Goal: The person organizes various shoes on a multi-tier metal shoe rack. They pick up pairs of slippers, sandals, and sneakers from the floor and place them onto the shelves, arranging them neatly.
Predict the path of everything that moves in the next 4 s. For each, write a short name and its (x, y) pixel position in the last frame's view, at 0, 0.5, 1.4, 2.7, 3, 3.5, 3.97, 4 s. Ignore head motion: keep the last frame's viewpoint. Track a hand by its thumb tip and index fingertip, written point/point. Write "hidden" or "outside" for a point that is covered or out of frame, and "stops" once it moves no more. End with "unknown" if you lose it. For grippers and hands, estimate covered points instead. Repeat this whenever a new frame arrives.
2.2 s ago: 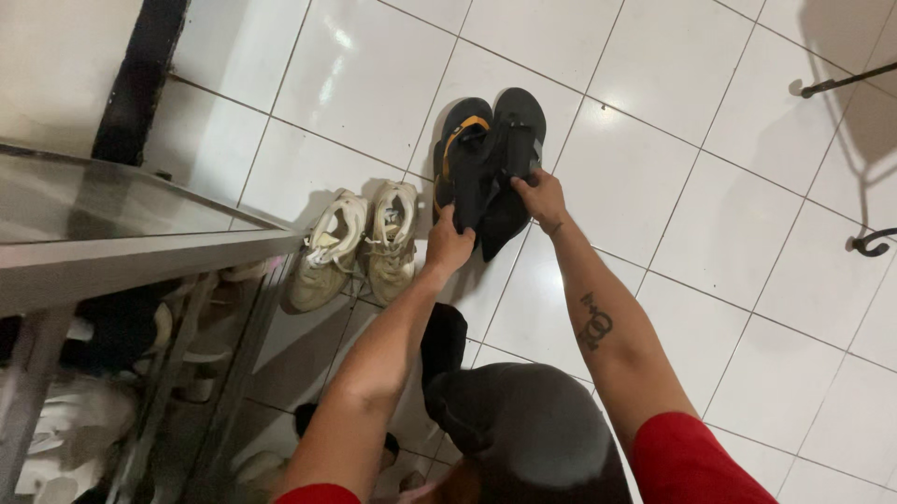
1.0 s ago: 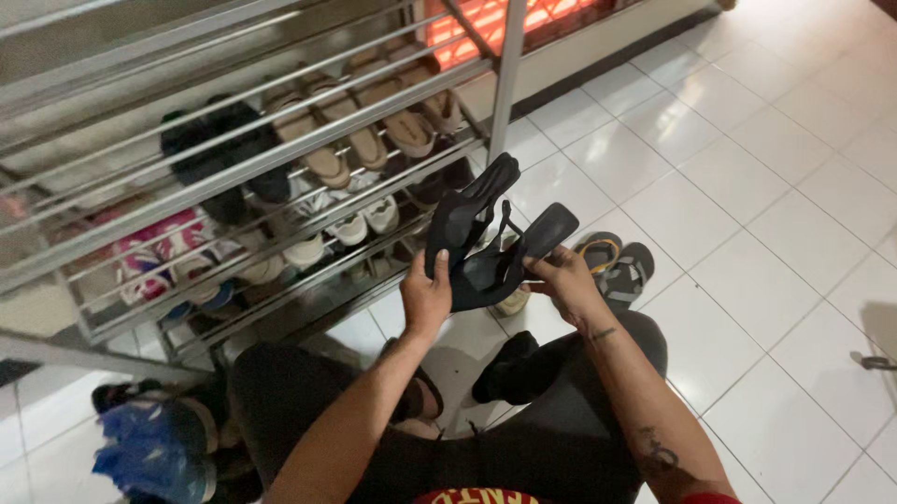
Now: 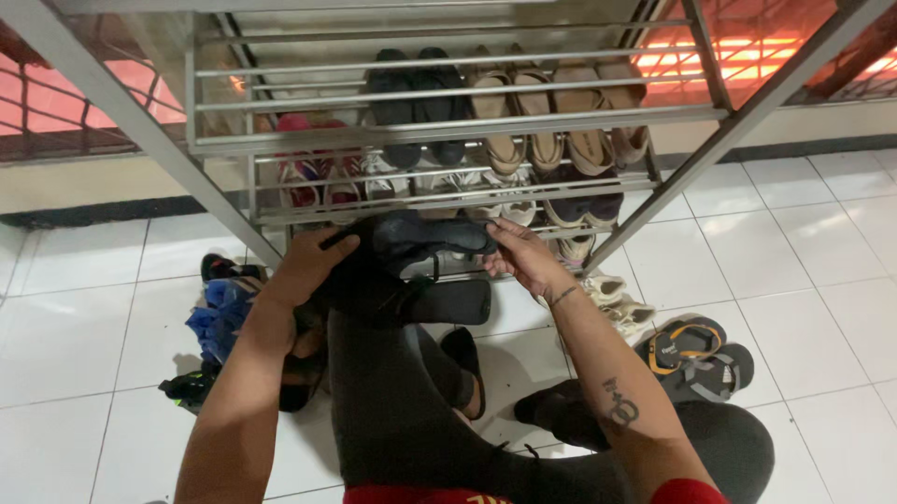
black pointed high-heeled shoe: (421, 237) (360, 175) (327, 148) (334, 128) (341, 124) (322, 119) (313, 109) (314, 108)
black pointed high-heeled shoe: (404, 298) (331, 240) (291, 280) (266, 132) (279, 126) (261, 120) (257, 110) (257, 110)
left hand: (356, 240)/(350, 236) (288, 207)/(288, 205) (261, 238)/(259, 234) (303, 199)/(284, 177) (327, 209)/(296, 177) (312, 191)/(287, 172) (304, 186)/(275, 166) (306, 188)/(276, 167)
right hand: (493, 229)/(486, 229) (419, 214)/(417, 208) (390, 184)/(376, 207) (331, 206)/(323, 183) (356, 216)/(363, 178) (326, 179)/(340, 169) (338, 205)/(343, 180) (341, 208)/(345, 181)

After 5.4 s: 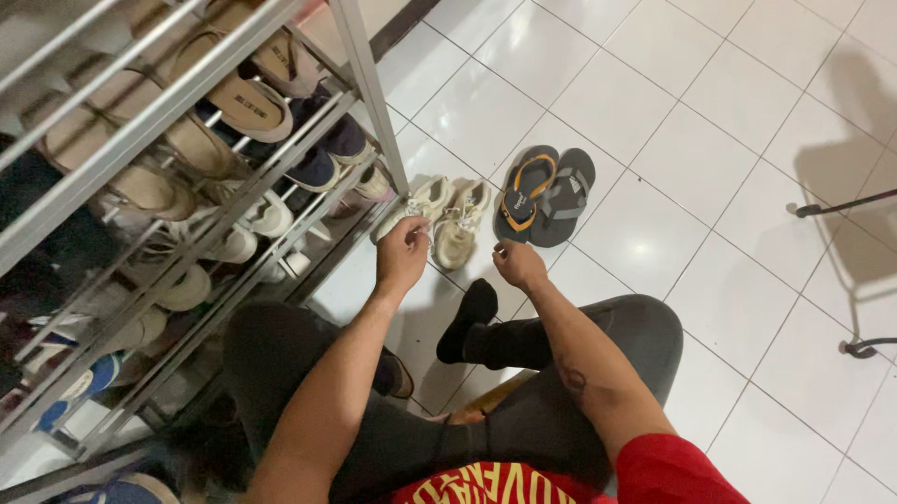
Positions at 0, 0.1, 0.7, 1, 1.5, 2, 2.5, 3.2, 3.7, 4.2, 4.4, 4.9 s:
navy sneaker with white sole: (308, 162) (308, 162) (308, 162) (308, 162) (308, 162) (308, 162) (308, 162) (315, 161) (318, 196) (289, 260) (287, 271) (144, 280)
navy sneaker upper with loose sole: (343, 137) (343, 137) (343, 137) (343, 137) (343, 137) (343, 137) (345, 116) (344, 132) (359, 169) (334, 243) (314, 259) (273, 163)
left hand: (423, 230)/(425, 222) (427, 237)/(430, 229) (321, 308)/(324, 298) (289, 320)/(295, 315) (295, 288)/(298, 280) (259, 252)/(285, 266) (271, 243)/(290, 250) (291, 244)/(305, 255) (325, 246)/(311, 236) (321, 273)/(328, 261) (293, 290)/(320, 281) (184, 339)/(201, 298)
right hand: (495, 255)/(498, 250) (493, 255)/(495, 249) (421, 274)/(423, 267) (387, 274)/(387, 264) (368, 252)/(376, 250) (364, 186)/(362, 172) (345, 161)/(337, 134) (342, 176)/(342, 154) (368, 235)/(371, 218) (350, 313)/(341, 288) (365, 313)/(351, 300) (374, 266)/(370, 270)

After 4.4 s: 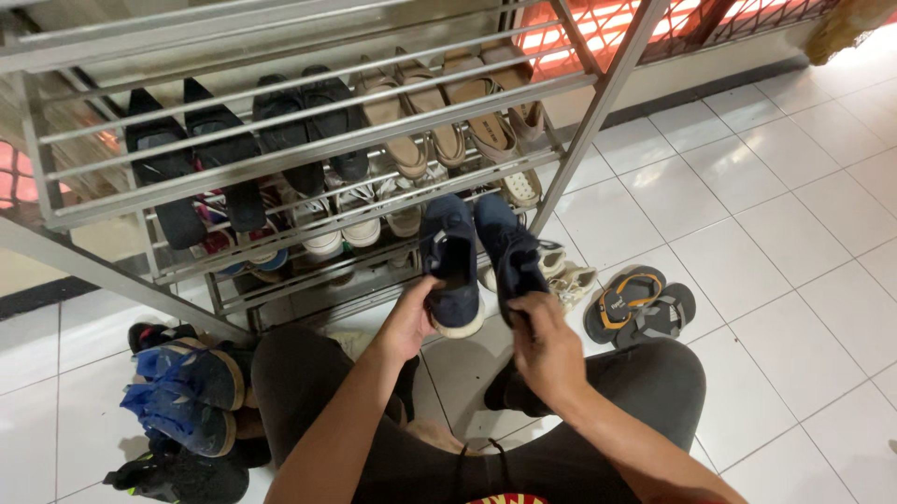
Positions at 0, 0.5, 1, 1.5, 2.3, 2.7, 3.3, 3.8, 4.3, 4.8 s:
navy sneaker with white sole: (450, 262) (413, 214) (324, 113) (324, 160) (324, 160) (324, 160) (324, 160) (309, 130) (311, 125) (318, 130)
navy sneaker upper with loose sole: (510, 256) (545, 176) (514, 163) (446, 143) (369, 93) (387, 28) outside outside outside outside
left hand: (441, 280)/(457, 284) (395, 269)/(405, 248) (297, 124)/(310, 125) (439, 244)/(384, 180) (282, 108)/(297, 72) (302, 30)/outside (338, 69)/(312, 21) (356, 194)/(331, 167) (360, 189)/(341, 170) (469, 243)/(472, 232)
right hand: (516, 318)/(517, 301) (555, 281)/(562, 280) (524, 269)/(530, 268) (473, 241)/(477, 244) (506, 152)/(536, 65) (487, 132)/(497, 108) (373, 39)/outside (358, 33)/outside (498, 87)/(500, 66) (546, 209)/(545, 208)

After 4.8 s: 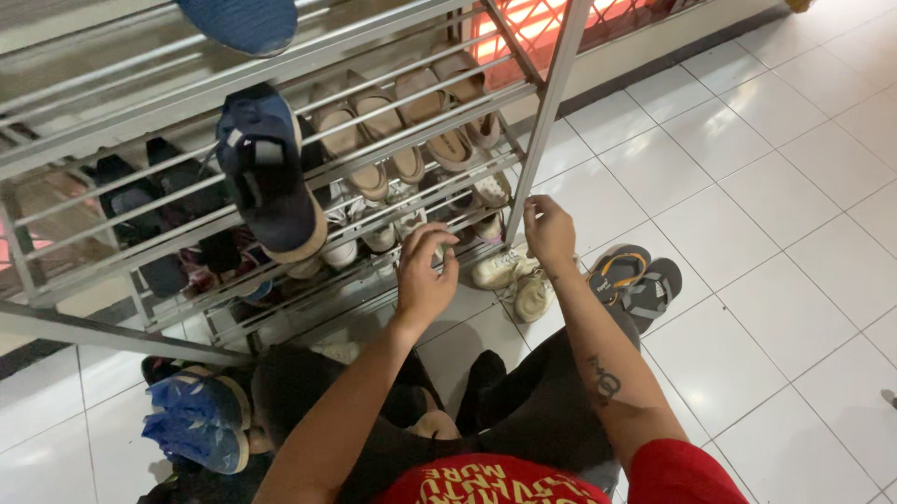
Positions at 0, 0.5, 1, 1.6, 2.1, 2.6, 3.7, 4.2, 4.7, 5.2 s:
navy sneaker upper with loose sole: (241, 20) (241, 20) (241, 20) (241, 20) (241, 20) (241, 20) (381, 13) (466, 65) (573, 121) (462, 176)
detached cream shoe sole: (489, 189) (486, 180) (475, 191) (482, 217) (457, 245) (341, 267) (364, 226) (396, 201) (390, 188) (399, 165)
left hand: (449, 253)/(450, 242) (446, 261)/(446, 250) (439, 265)/(440, 256) (435, 263)/(414, 237) (403, 256)/(401, 237) (271, 289)/(271, 255) (339, 255)/(320, 229) (359, 243)/(333, 214) (379, 235)/(347, 208) (409, 270)/(381, 226)
right hand: (527, 205)/(526, 203) (480, 211)/(498, 186) (464, 214)/(497, 192) (531, 219)/(523, 219) (533, 202)/(522, 194) (355, 86)/(369, 49) (517, 20)/(491, 26) (583, 90)/(570, 73) (608, 143)/(628, 119) (404, 275)/(396, 242)

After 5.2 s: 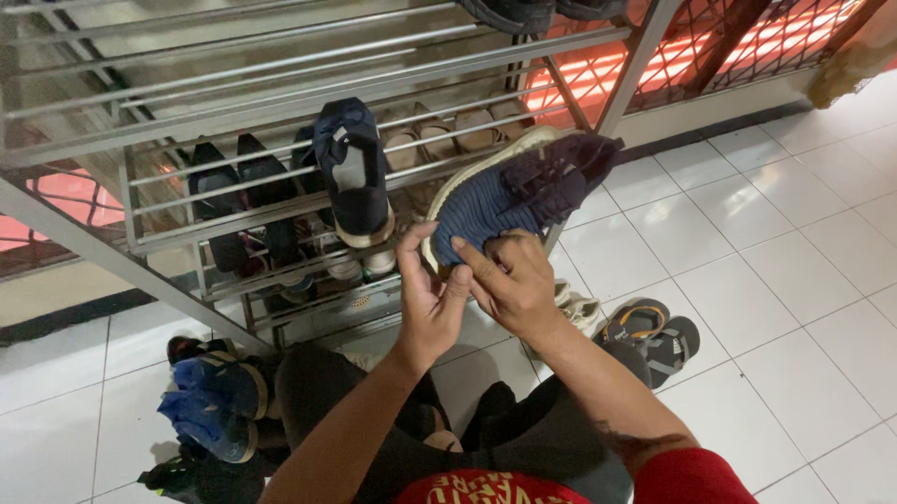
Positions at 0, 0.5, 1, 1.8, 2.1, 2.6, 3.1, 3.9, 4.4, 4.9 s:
navy sneaker with white sole: (355, 171) (355, 171) (355, 171) (355, 171) (355, 171) (355, 171) (355, 171) (391, 254) (480, 144) (492, 76)
navy sneaker upper with loose sole: (521, 193) (508, 195) (513, 208) (441, 149) (400, 108) (362, 32) (342, 24) (343, 28) stops
detached cream shoe sole: (484, 169) (470, 159) (473, 177) (380, 183) (333, 148) (308, 40) (310, 66) (300, 58) (300, 58) (304, 51)
left hand: (459, 271)/(438, 229) (423, 263)/(407, 228) (437, 259)/(423, 217) (415, 212)/(378, 153) (381, 162)/(348, 110) (352, 33)/(326, 13) (347, 79)/(330, 46) (343, 296)/(346, 250) (375, 133)/(355, 84) (401, 111)/(368, 51)
right hand: (453, 275)/(456, 241) (586, 194)/(644, 158) (606, 181)/(614, 141) (504, 67)/(485, 33) (440, 100)/(448, 51) (386, 101)/(400, 30) (391, 93)/(381, 47) (472, 168)/(467, 147) (578, 171)/(565, 145) (555, 143)/(566, 119)

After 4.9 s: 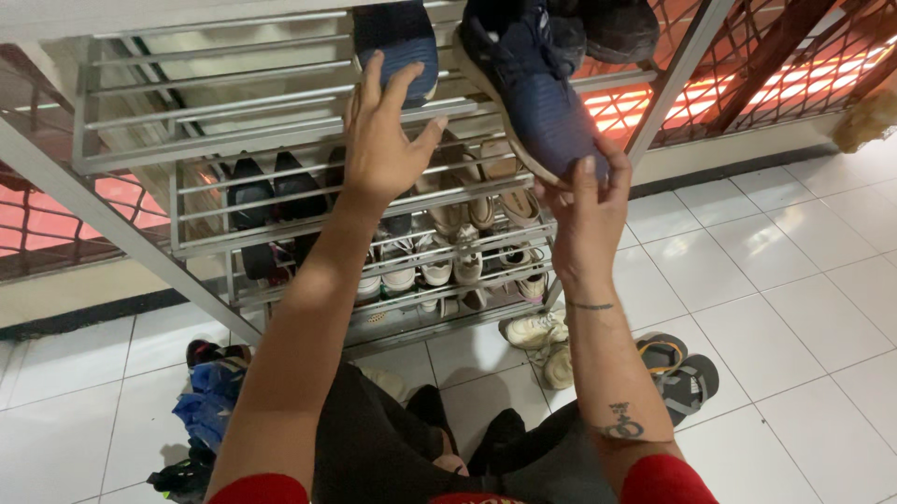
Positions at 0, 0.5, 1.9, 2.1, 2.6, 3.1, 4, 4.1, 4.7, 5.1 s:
navy sneaker with white sole: (533, 95) (473, 43) hidden hidden hidden hidden hidden hidden hidden hidden
navy sneaker upper with loose sole: (395, 49) (402, 45) hidden (329, 83) hidden hidden hidden hidden hidden hidden
left hand: (440, 125)/(413, 68) (432, 97)/(395, 45) (525, 239)/(533, 220) (526, 293)/(531, 274) (441, 363)/(438, 362) (349, 428)/(347, 424) (113, 461)/(117, 450) (103, 467)/(101, 453) (68, 466)/(61, 455) (53, 476)/(47, 464)
right hand: (586, 162)/(598, 140) (476, 107)/(513, 69) (631, 241)/(639, 234) (626, 283)/(628, 281) (545, 316)/(547, 327) (420, 326)/(412, 320) (280, 381)/(281, 375) (281, 392)/(283, 384) (249, 402)/(263, 388) (242, 399)/(263, 382)

